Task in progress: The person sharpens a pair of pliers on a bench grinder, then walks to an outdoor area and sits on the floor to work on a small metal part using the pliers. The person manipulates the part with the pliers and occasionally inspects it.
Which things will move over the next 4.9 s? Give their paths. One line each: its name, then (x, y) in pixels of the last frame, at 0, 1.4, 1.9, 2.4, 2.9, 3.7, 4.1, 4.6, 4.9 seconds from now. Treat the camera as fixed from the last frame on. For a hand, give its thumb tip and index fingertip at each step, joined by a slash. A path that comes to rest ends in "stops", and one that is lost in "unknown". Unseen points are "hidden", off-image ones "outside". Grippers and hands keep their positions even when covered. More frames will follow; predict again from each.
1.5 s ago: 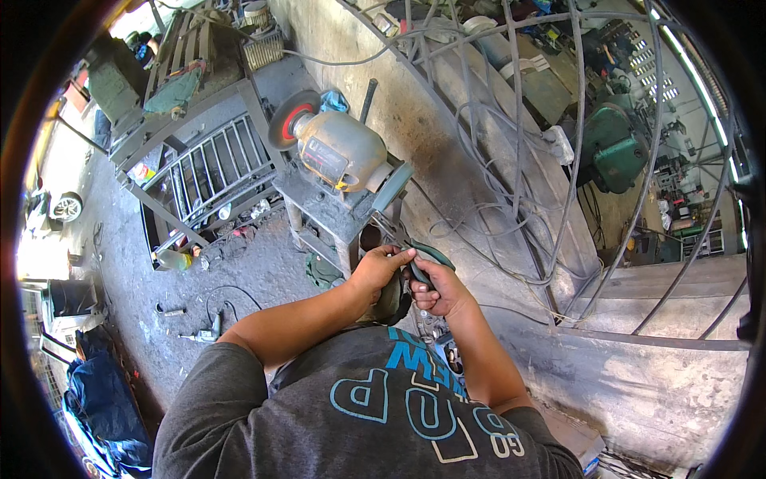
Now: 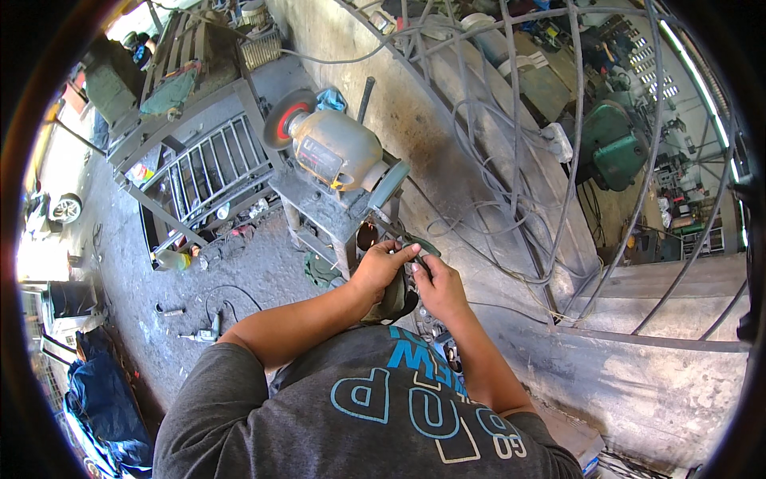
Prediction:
left hand: (415, 246)/(411, 253) (392, 257)/(379, 256) (390, 260)/(386, 251) (388, 261)/(387, 257) (394, 260)/(391, 260) (399, 255)/(394, 261) (410, 246)/(410, 264) (414, 239)/(413, 264) (401, 236)/(403, 259)
right hand: (415, 266)/(423, 266) (421, 262)/(421, 251) (422, 259)/(420, 252) (421, 257)/(418, 251) (425, 255)/(419, 252) (420, 254)/(415, 254) (416, 256)/(407, 260) stops

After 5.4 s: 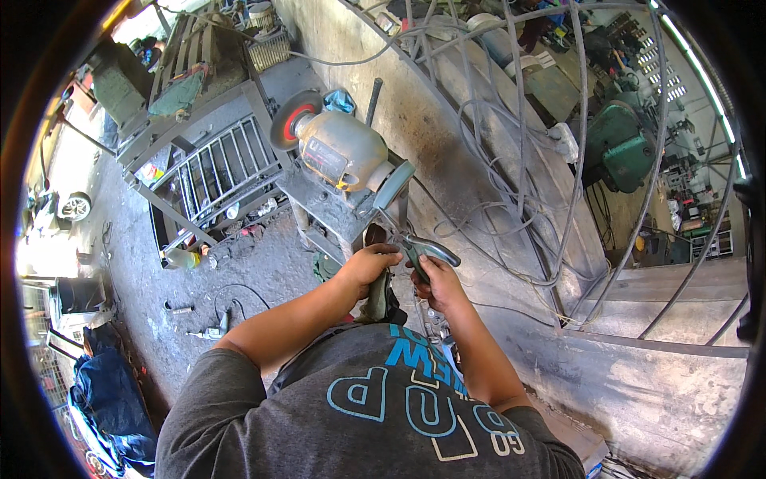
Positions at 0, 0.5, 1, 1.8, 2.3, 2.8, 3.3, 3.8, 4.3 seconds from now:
left hand: (400, 254)/(401, 254) (405, 255)/(411, 256) (407, 253)/(409, 256) (409, 250)/(408, 256) (412, 248)/(408, 255) (416, 245)/(408, 255) (410, 251)/(406, 256) stops
right hand: (422, 256)/(410, 265) (422, 258)/(412, 267) (419, 260)/(410, 269) (417, 260)/(409, 270) (425, 256)/(414, 269) (430, 254)/(418, 269) (417, 262)/(411, 273) (406, 270)/(403, 273) (408, 269)/(412, 268)

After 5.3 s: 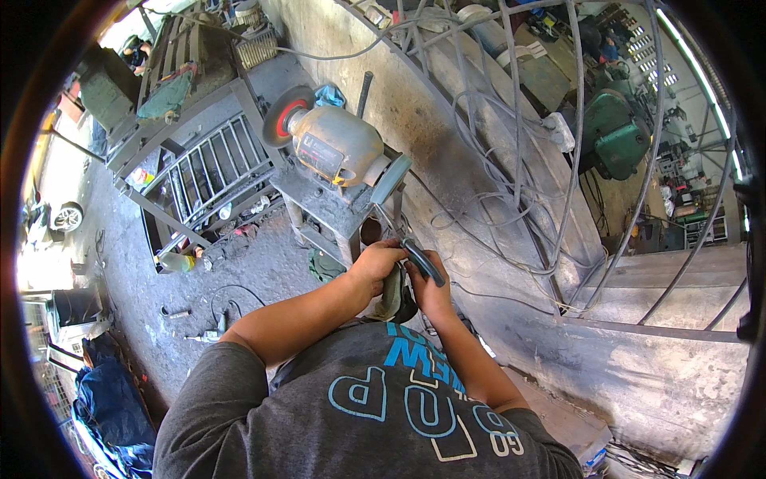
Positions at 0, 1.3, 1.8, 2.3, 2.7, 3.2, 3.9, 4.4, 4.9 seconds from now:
green-handled long-nose pliers: (407, 243) (441, 268) (414, 247) (404, 240) (404, 236) (407, 236) (402, 236) stops
left hand: (407, 251)/(413, 245) (438, 296)/(430, 278) (418, 264)/(415, 260) (410, 252)/(412, 252) (411, 248)/(414, 251) (412, 249)/(417, 248) (412, 250)/(417, 251) stops
right hand: (409, 265)/(416, 259) (443, 296)/(443, 276) (434, 271)/(437, 258) (425, 254)/(430, 245) (426, 250)/(431, 239) (426, 254)/(433, 243) (427, 250)/(433, 237) stops

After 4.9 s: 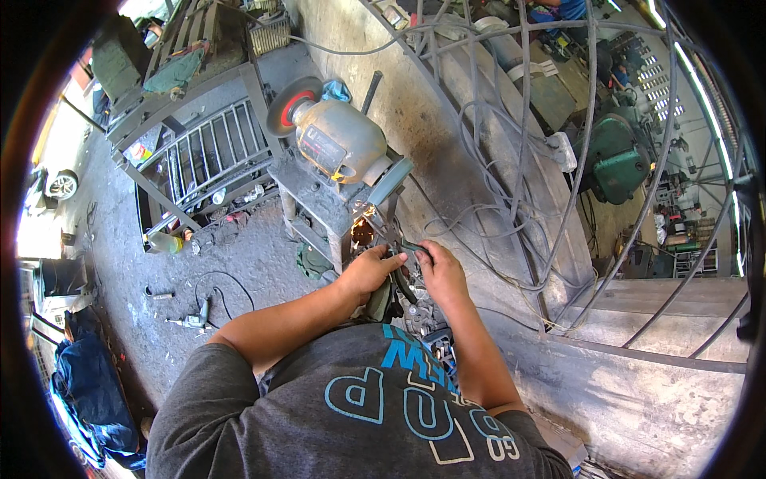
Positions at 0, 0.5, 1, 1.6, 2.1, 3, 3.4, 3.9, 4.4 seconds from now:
left hand: (405, 254)/(406, 258) (407, 256)/(402, 259) (413, 258)/(408, 257) (403, 255)/(402, 244) (404, 254)/(405, 247) (398, 255)/(395, 244) (395, 258)/(390, 246) (390, 261)/(384, 248) (387, 263)/(381, 251)
right hand: (419, 253)/(423, 244) (417, 254)/(420, 247) (411, 282)/(415, 260) (414, 264)/(420, 248) (416, 261)/(422, 248) stops

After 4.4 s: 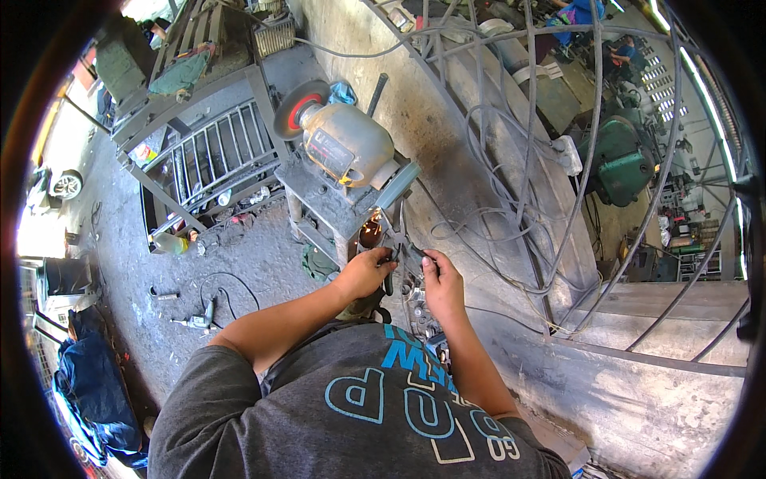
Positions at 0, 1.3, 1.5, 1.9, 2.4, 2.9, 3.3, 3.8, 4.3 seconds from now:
green-handled long-nose pliers: (400, 242) (400, 242) (399, 243) (399, 245) (399, 249) (393, 261) (399, 246) (409, 237) (405, 236)
left hand: (394, 266)/(387, 254) (399, 265)/(386, 261) (401, 265)/(387, 260) (405, 262)/(387, 264) (416, 266)/(396, 270) (399, 273)/(401, 261) (416, 254)/(422, 247) (400, 257)/(409, 249) (405, 244)/(409, 251)
right hand: (426, 259)/(428, 253) (427, 253)/(425, 252) (425, 253)/(423, 254) (423, 254)/(416, 259) (422, 256)/(413, 262) (414, 288)/(411, 281) (394, 284)/(405, 274) (407, 278)/(421, 266) (405, 278)/(416, 263)

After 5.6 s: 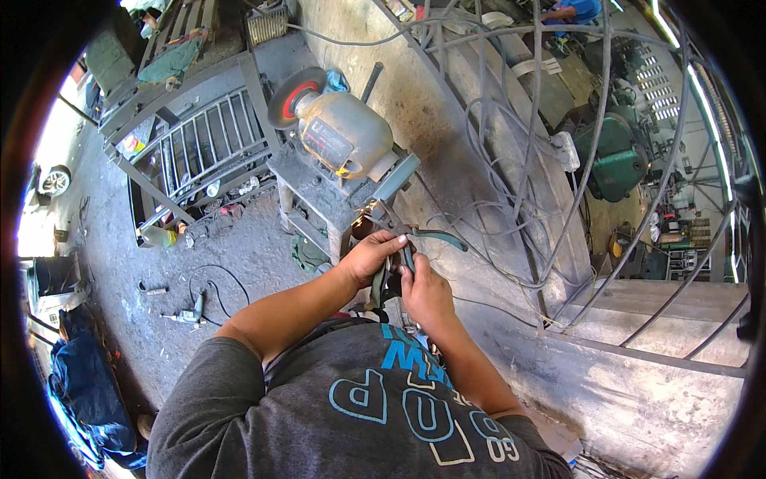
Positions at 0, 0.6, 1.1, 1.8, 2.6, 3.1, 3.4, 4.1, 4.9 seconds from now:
green-handled long-nose pliers: (402, 231) (402, 230) (401, 230) (397, 236) (407, 251) (403, 235) stops
left hand: (404, 237)/(408, 242) (404, 236)/(405, 243) (404, 236)/(404, 243) (400, 241)/(402, 245) (401, 259)/(406, 253) (400, 247)/(405, 241) stops
right hand: (405, 270)/(415, 258) (407, 266)/(415, 259) (409, 262)/(415, 258) (410, 260)/(407, 265) (429, 261)/(415, 274) (419, 258)/(427, 256) (415, 262)/(427, 254) (416, 262)/(424, 255) (419, 257)/(426, 254)

